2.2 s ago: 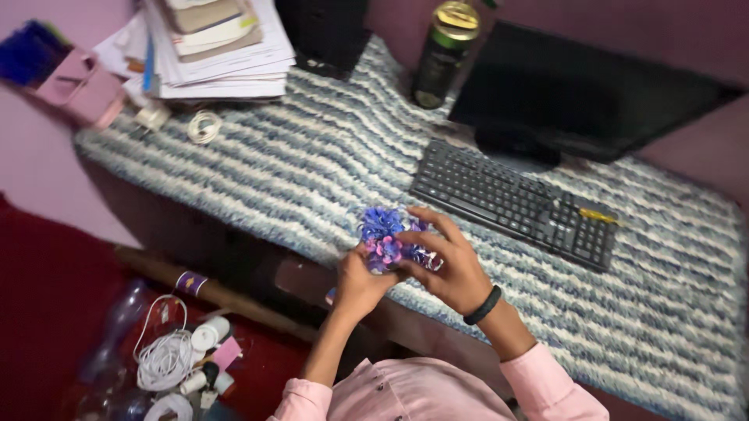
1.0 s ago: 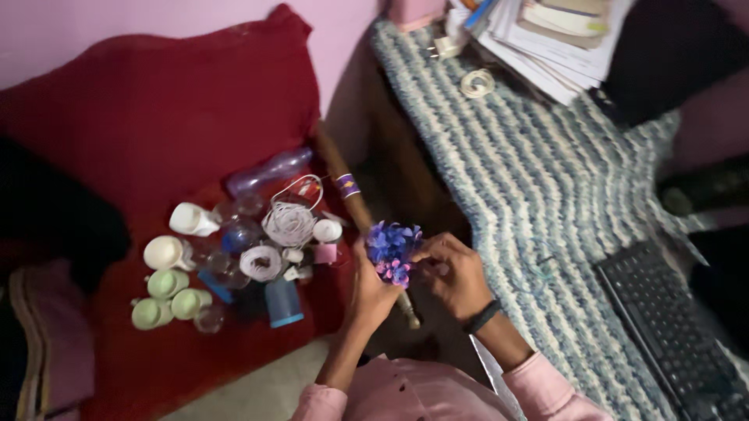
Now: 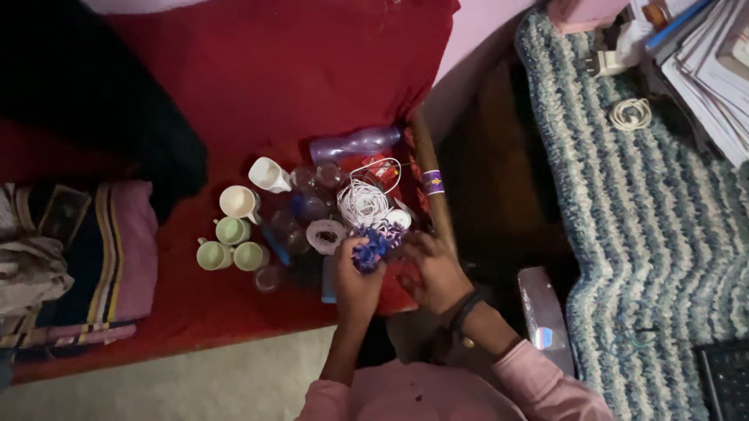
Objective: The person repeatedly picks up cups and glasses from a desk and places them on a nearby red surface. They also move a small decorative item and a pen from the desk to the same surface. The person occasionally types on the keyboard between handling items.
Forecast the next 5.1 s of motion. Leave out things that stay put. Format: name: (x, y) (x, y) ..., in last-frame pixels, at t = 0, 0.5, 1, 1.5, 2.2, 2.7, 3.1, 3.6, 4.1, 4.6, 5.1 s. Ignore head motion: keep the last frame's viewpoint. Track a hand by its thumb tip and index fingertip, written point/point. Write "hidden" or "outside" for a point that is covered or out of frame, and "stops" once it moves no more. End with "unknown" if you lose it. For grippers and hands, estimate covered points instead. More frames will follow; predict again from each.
blue and pink artificial flowers: (373, 248) (337, 223) (324, 220) (316, 205) stops
small blue wire: (642, 340) (642, 340) (642, 340) (642, 340) (642, 340) (642, 340) (642, 340) (642, 340) (625, 321) (549, 293) (435, 248)
left hand: (379, 261)/(364, 242) (338, 228)/(323, 215) (324, 220)/(309, 210) (344, 233)/(331, 203) (420, 244)/(419, 200) (514, 271)/(531, 234) (563, 317)/(587, 283) (574, 333)/(599, 298) (573, 329)/(595, 293) (533, 292)/(544, 286) (414, 248)/(418, 240)
right hand: (403, 279)/(393, 250) (393, 286)/(388, 251) (399, 279)/(396, 248) (397, 260)/(401, 226) (442, 244)/(467, 202) (530, 279)/(576, 249) (573, 322)/(618, 305) (572, 342)/(604, 324) (604, 352)/(604, 328) (549, 349)/(537, 307) (474, 299)/(463, 280)

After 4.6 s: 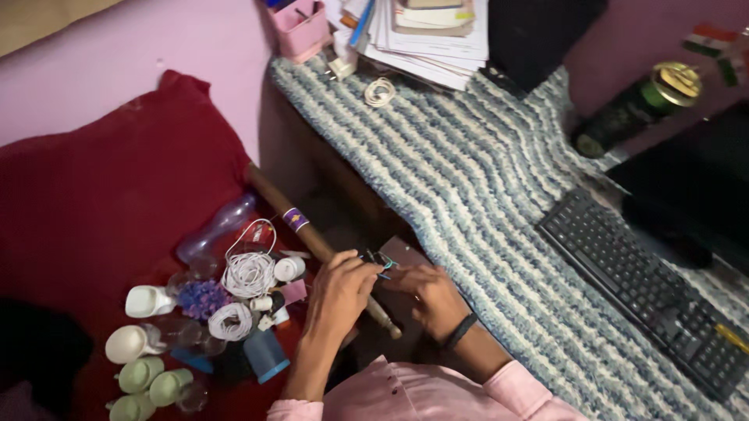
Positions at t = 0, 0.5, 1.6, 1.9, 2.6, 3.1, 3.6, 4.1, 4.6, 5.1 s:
small blue wire: (385, 268) (280, 289) hidden hidden hidden hidden hidden hidden hidden hidden
yellow pen-style screwdriver: (731, 338) (731, 338) (731, 338) (731, 338) (731, 338) (731, 338) (711, 339) (720, 337) (627, 300) (525, 268)
left hand: (373, 275)/(378, 265) (264, 300)/(264, 291) (332, 275)/(326, 246) (397, 279)/(400, 252) (524, 314)/(535, 289) (592, 309)/(603, 287) (593, 308)/(599, 287) (594, 314)/(599, 297) (552, 309)/(557, 292) (490, 283)/(492, 259)
right hand: (418, 311)/(387, 284) (340, 310)/(321, 300) (366, 294)/(364, 262) (426, 297)/(434, 269) (578, 328)/(597, 312) (711, 347)/(728, 338) (700, 350)/(714, 333) (706, 336)/(727, 325) (616, 302)/(624, 289) (517, 273)/(522, 254)

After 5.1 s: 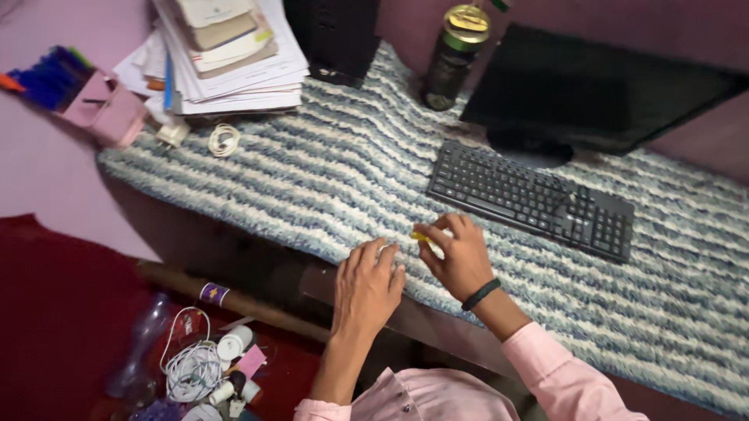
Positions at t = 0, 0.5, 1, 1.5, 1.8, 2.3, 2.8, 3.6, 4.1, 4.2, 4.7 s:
yellow pen-style screwdriver: (425, 239) (347, 267) (290, 303) (230, 353) (206, 389) outside (197, 418) (201, 401) (195, 408) stops
left hand: (401, 268)/(393, 245) (338, 288)/(327, 256) (267, 319)/(262, 298) (190, 387)/(180, 373) outside outside outside (191, 404)/(173, 413) (195, 378)/(154, 383) (208, 363)/(165, 363) (291, 298)/(250, 281)
right hand: (421, 246)/(417, 227) (346, 283)/(336, 263) (297, 316)/(279, 297) (248, 354)/(243, 339) (220, 374)/(218, 364) (219, 382)/(218, 377) (233, 380)/(231, 375) (242, 367)/(238, 362) (235, 359)/(215, 330) (245, 352)/(225, 319) (319, 299)/(314, 261)

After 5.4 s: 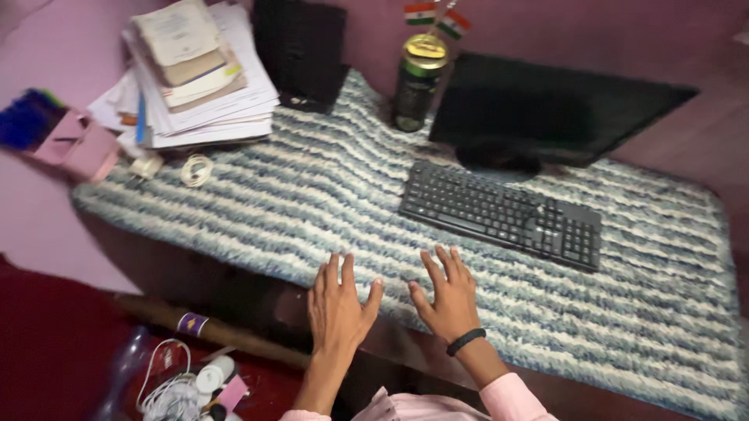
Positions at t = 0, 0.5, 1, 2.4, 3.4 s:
black keyboard: (501, 215) (501, 215) (501, 215) (483, 244) (415, 240)
left hand: (376, 282)/(347, 255) (428, 259)/(403, 238) (435, 224)/(424, 200) (396, 248)/(376, 234) (323, 272)/(301, 263)
right hand: (412, 285)/(424, 252) (506, 263)/(524, 240) (571, 252)/(593, 237) (575, 281)/(597, 267) (516, 251)/(530, 234)

